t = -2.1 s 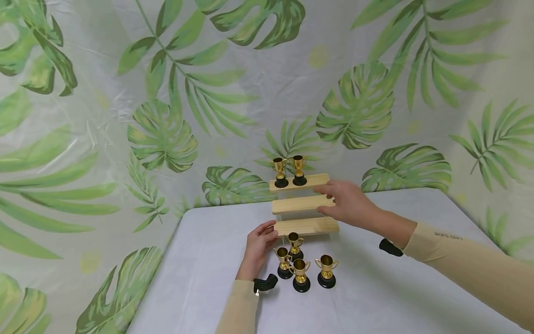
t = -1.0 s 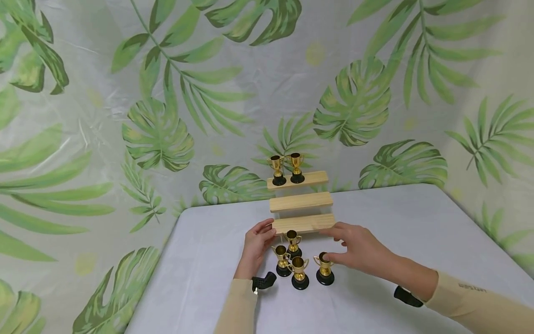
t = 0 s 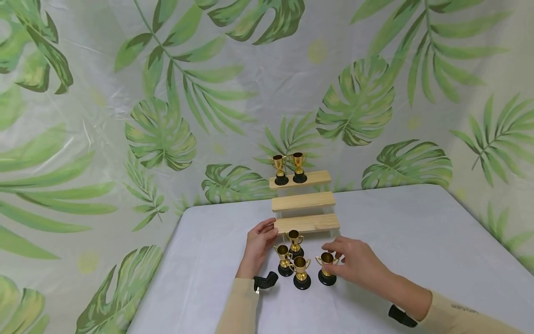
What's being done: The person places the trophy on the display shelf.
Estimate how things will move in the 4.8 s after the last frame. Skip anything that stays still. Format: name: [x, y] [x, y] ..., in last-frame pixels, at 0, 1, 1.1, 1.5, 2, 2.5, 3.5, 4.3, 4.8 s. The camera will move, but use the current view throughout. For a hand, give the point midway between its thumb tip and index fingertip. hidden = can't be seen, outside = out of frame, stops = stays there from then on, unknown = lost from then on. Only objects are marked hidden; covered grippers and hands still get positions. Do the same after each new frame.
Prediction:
small gold trophy with black base: [327, 269] [327, 269] [327, 269] [329, 268] [330, 264] [333, 255] [339, 237] [339, 223] [339, 215]
right hand: [325, 258] [325, 260] [325, 260] [326, 258] [329, 252] [333, 244] [340, 227] [341, 214] [340, 205]

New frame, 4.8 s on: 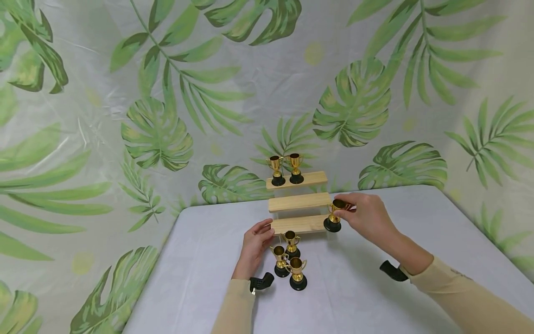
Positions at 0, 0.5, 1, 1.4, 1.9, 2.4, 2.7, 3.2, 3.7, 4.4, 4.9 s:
small gold trophy with black base: [335, 216] [332, 205] [330, 197] [329, 191] [326, 183] [324, 175] [323, 169] [320, 157] [318, 156] [316, 165] [316, 166]
right hand: [337, 206] [334, 197] [331, 189] [330, 182] [327, 175] [324, 167] [323, 160] [320, 148] [318, 145] [316, 156] [314, 156]

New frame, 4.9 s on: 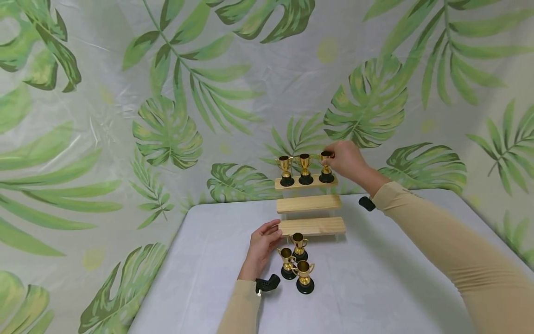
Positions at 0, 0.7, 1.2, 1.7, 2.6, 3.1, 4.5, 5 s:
right hand: [325, 157] [324, 157] [324, 157] [324, 156] [331, 152] [337, 161] [323, 227] [310, 245]

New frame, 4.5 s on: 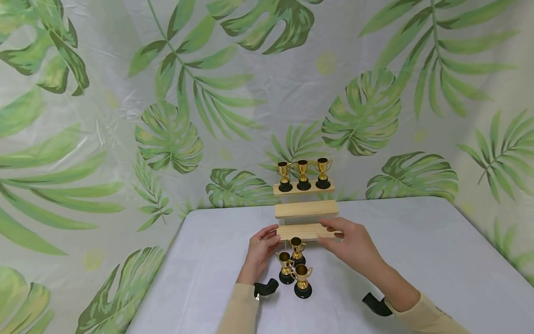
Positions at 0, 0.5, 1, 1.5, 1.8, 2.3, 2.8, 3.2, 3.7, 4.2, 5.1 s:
small gold trophy with black base: [302, 281] [302, 281] [302, 281] [303, 282] [303, 281] [303, 282] [302, 282] [302, 283] [308, 278] [317, 269] [323, 246]
right hand: [321, 230] [309, 248] [299, 264] [299, 272] [300, 272] [299, 272] [299, 272] [299, 271] [305, 267] [314, 258] [322, 236]

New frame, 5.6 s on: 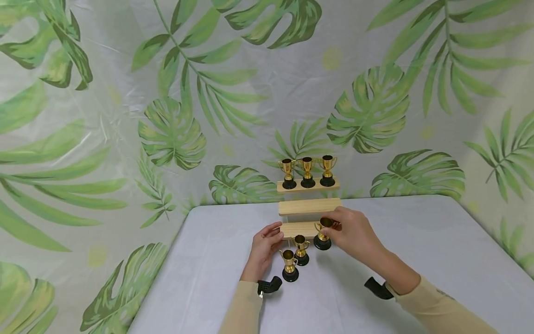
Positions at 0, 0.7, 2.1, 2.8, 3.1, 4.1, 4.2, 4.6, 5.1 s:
small gold trophy with black base: [324, 234] [317, 221] [302, 196] stops
right hand: [323, 225] [316, 212] [300, 187] stops

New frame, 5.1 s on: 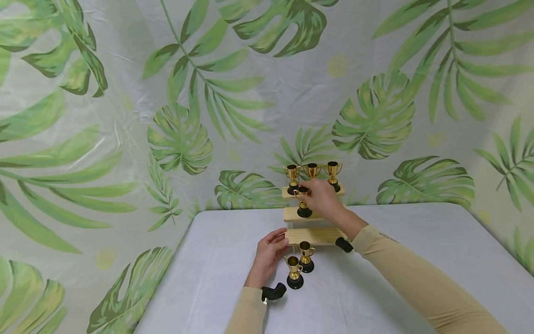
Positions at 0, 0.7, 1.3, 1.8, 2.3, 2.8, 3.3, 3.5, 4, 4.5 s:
right hand: [301, 191] [302, 187] [307, 193] [311, 211] [311, 231] [307, 242] [306, 247] stops

